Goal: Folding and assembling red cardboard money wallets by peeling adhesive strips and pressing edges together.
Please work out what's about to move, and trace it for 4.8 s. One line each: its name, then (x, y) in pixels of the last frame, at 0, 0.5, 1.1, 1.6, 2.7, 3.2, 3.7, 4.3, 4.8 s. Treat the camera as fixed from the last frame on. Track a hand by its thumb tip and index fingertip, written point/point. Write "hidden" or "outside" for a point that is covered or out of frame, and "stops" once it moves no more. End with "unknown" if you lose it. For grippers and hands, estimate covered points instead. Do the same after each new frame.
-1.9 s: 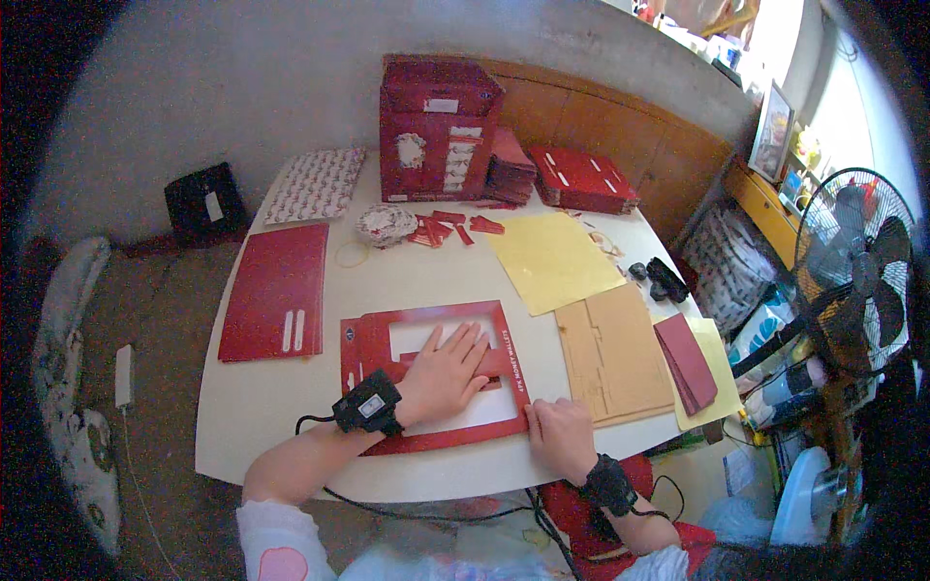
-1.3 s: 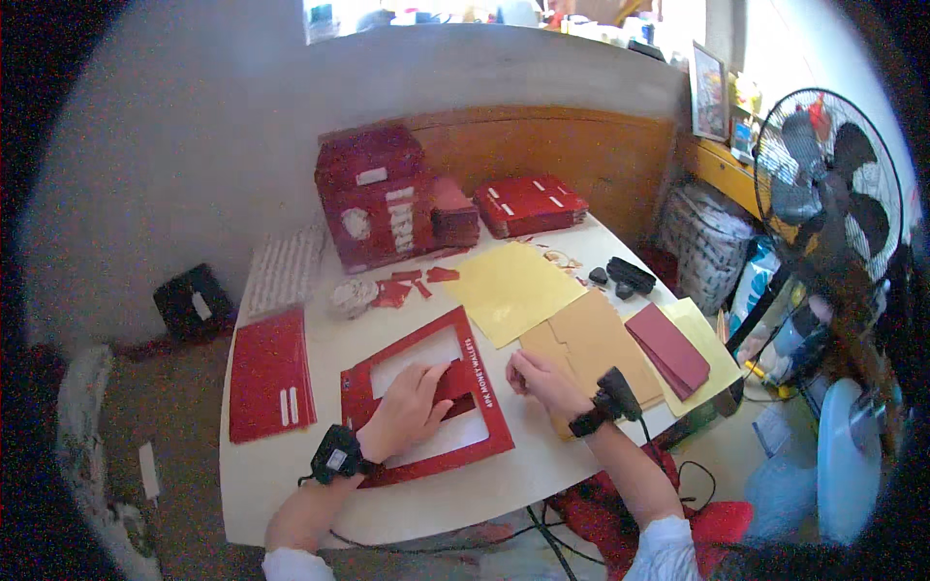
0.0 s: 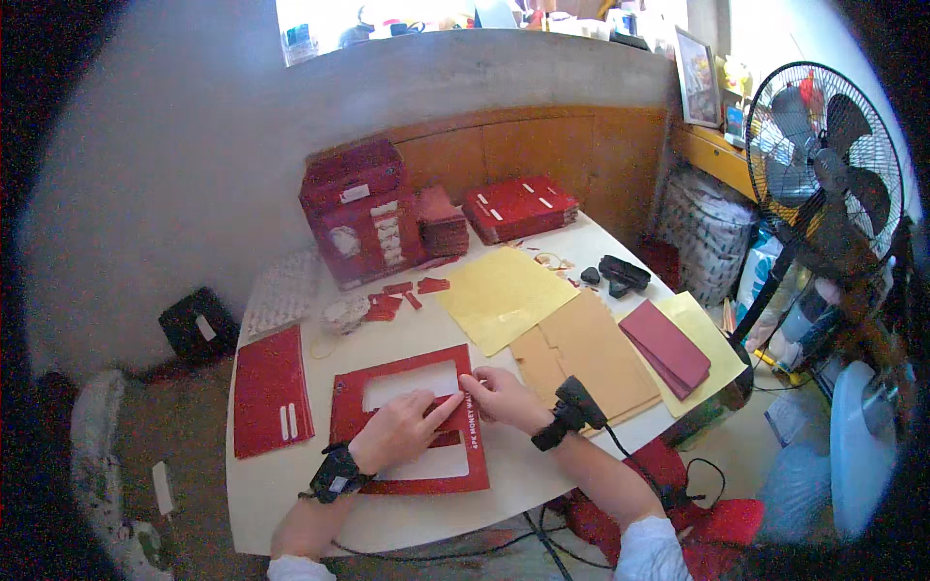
red cardboard wallet with windows: (410, 421) (389, 411) stops
glossy yellow adhesive sheet: (504, 295) (504, 295) (504, 295) (505, 291) (456, 224) (525, 323) (492, 356) (504, 389) (503, 395)
left hand: (437, 431)/(462, 395) (433, 420)/(438, 384) (487, 374)/(481, 350) (486, 355)/(484, 349) (398, 281)/(406, 286) (412, 318)/(424, 318) (396, 311)/(403, 315) (441, 361)/(453, 350) (457, 358)/(469, 343)
right hand: (459, 378)/(460, 391) (514, 355)/(514, 354) (582, 307)/(585, 276) (582, 304)/(586, 282) (576, 285)/(577, 287) (612, 265)/(566, 269) (556, 314)/(544, 306) (545, 334)/(536, 321) (482, 351)/(479, 329)

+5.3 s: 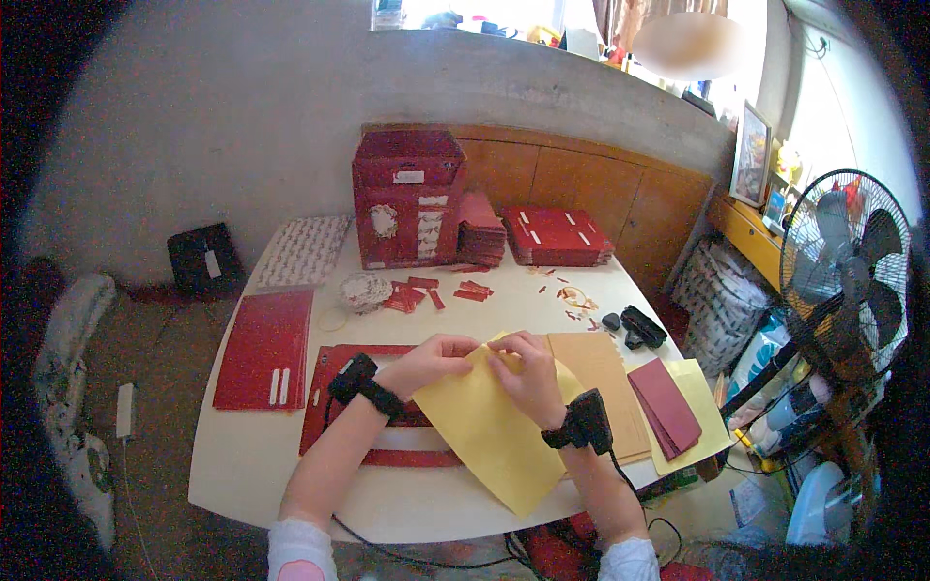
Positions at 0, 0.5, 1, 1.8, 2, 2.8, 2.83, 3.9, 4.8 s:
glossy yellow adhesive sheet: (500, 420) (501, 420) (503, 418) (512, 417) (510, 414) (517, 412) stops

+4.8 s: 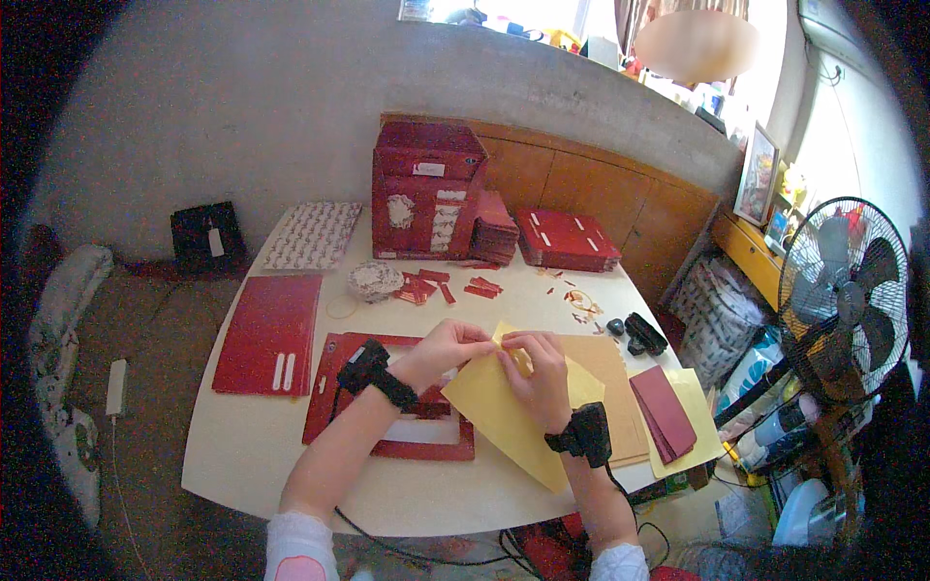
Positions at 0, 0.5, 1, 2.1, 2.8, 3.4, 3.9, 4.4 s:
glossy yellow adhesive sheet: (523, 404) (525, 407) (522, 405) (511, 414) (506, 420) (506, 415) (537, 370) (592, 406)
left hand: (494, 349)/(495, 352) (495, 351)/(494, 357) (495, 353)/(500, 352) (499, 353)/(509, 348) (498, 353)/(508, 348) (494, 354)/(506, 349) (500, 331)/(514, 312) (539, 356)/(542, 344)
right hand: (502, 352)/(509, 344) (508, 351)/(511, 346) (515, 346)/(515, 335) (511, 346)/(514, 337) (516, 346)/(515, 340) (518, 356)/(521, 352) (596, 338)/(604, 331) (617, 340)/(622, 337)

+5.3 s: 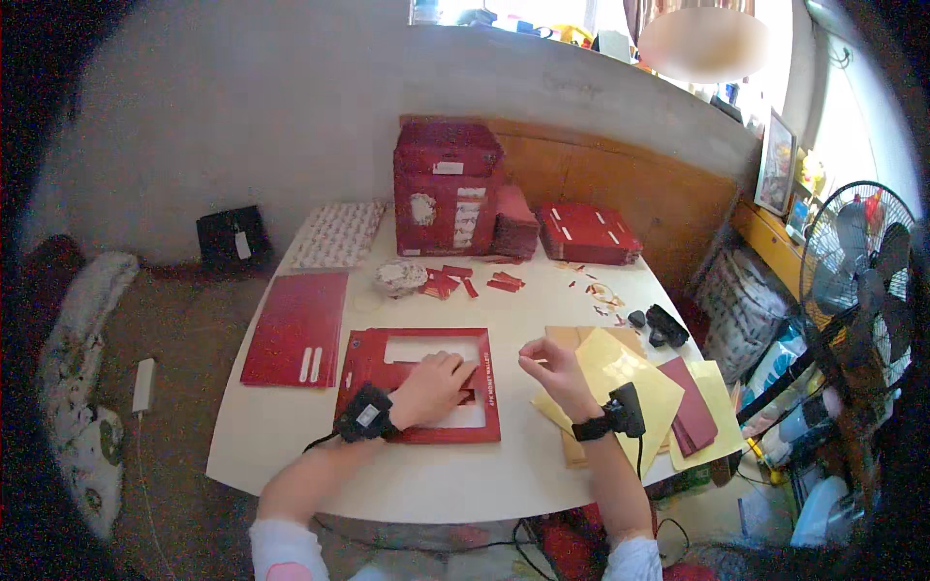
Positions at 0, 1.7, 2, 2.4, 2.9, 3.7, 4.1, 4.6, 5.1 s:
red cardboard wallet with windows: (421, 383) (451, 352) (463, 354) (453, 359) (457, 349) (486, 348) (482, 351) stops
left hand: (463, 394)/(472, 364) (465, 390)/(485, 360) (481, 401)/(504, 383) (469, 399)/(485, 378) (448, 396)/(464, 368) (457, 385)/(477, 361) (456, 388)/(477, 368) (459, 394)/(469, 385) (456, 397)/(469, 386)
right hand: (519, 362)/(523, 357) (516, 357)/(533, 314) (513, 358)/(522, 315) (502, 364)/(510, 320) (531, 354)/(540, 335) (493, 380)/(499, 380) (489, 373)/(492, 373) stops

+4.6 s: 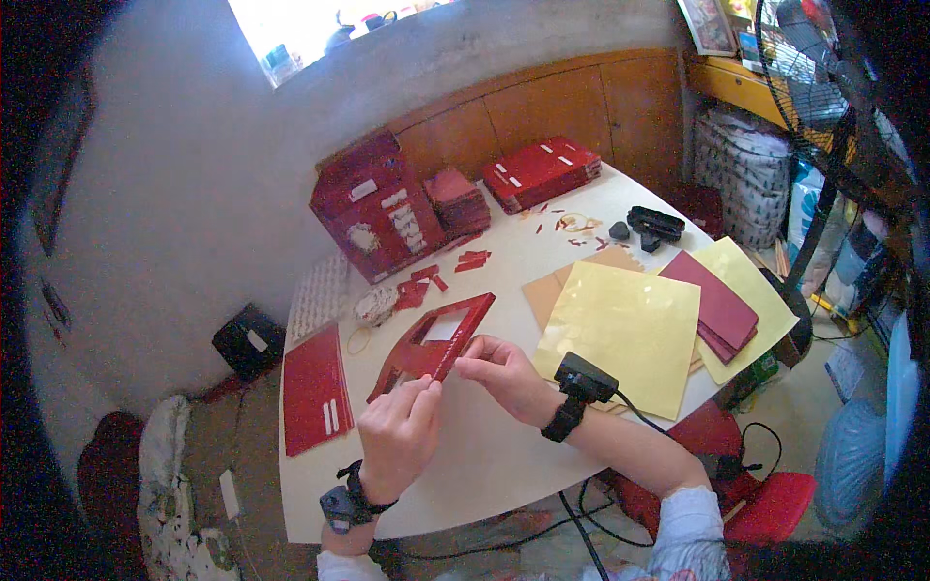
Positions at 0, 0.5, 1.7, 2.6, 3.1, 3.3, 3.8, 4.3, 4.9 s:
right hand: (458, 364)/(464, 367) (460, 362)/(464, 365) (452, 372)/(466, 363) (461, 378)/(461, 381) (462, 379)/(464, 383) (463, 378)/(461, 383) (456, 385)/(452, 384) stops

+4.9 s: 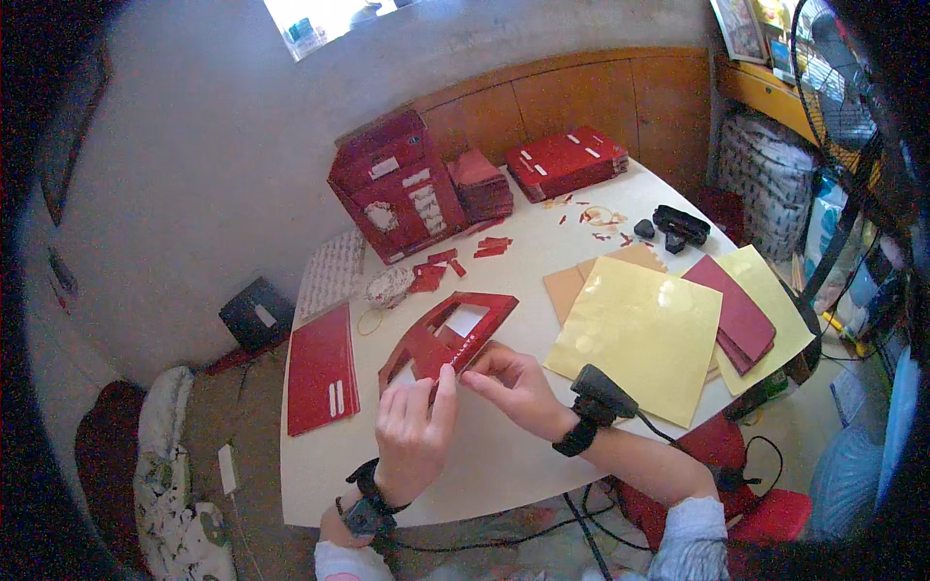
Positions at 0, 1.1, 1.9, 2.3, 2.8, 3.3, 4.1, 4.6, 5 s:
red cardboard wallet with windows: (442, 346) (441, 347) (447, 353) (449, 368) (452, 378) (459, 384) (454, 385) (453, 388) (443, 383)
left hand: (443, 394)/(446, 368) (438, 414)/(447, 372) (442, 409)/(444, 374) (481, 417)/(479, 405) (448, 385)/(453, 358) (458, 389)/(473, 358) (496, 438)/(470, 359) (494, 444)/(483, 365) (495, 422)/(462, 356)
right hand: (466, 377)/(466, 380) (466, 377)/(467, 369) (486, 375)/(490, 353) (510, 394)/(500, 383) (537, 383)/(525, 372) (495, 393)/(477, 362) (489, 404)/(478, 358) (515, 398)/(492, 378) (524, 419)/(540, 400)

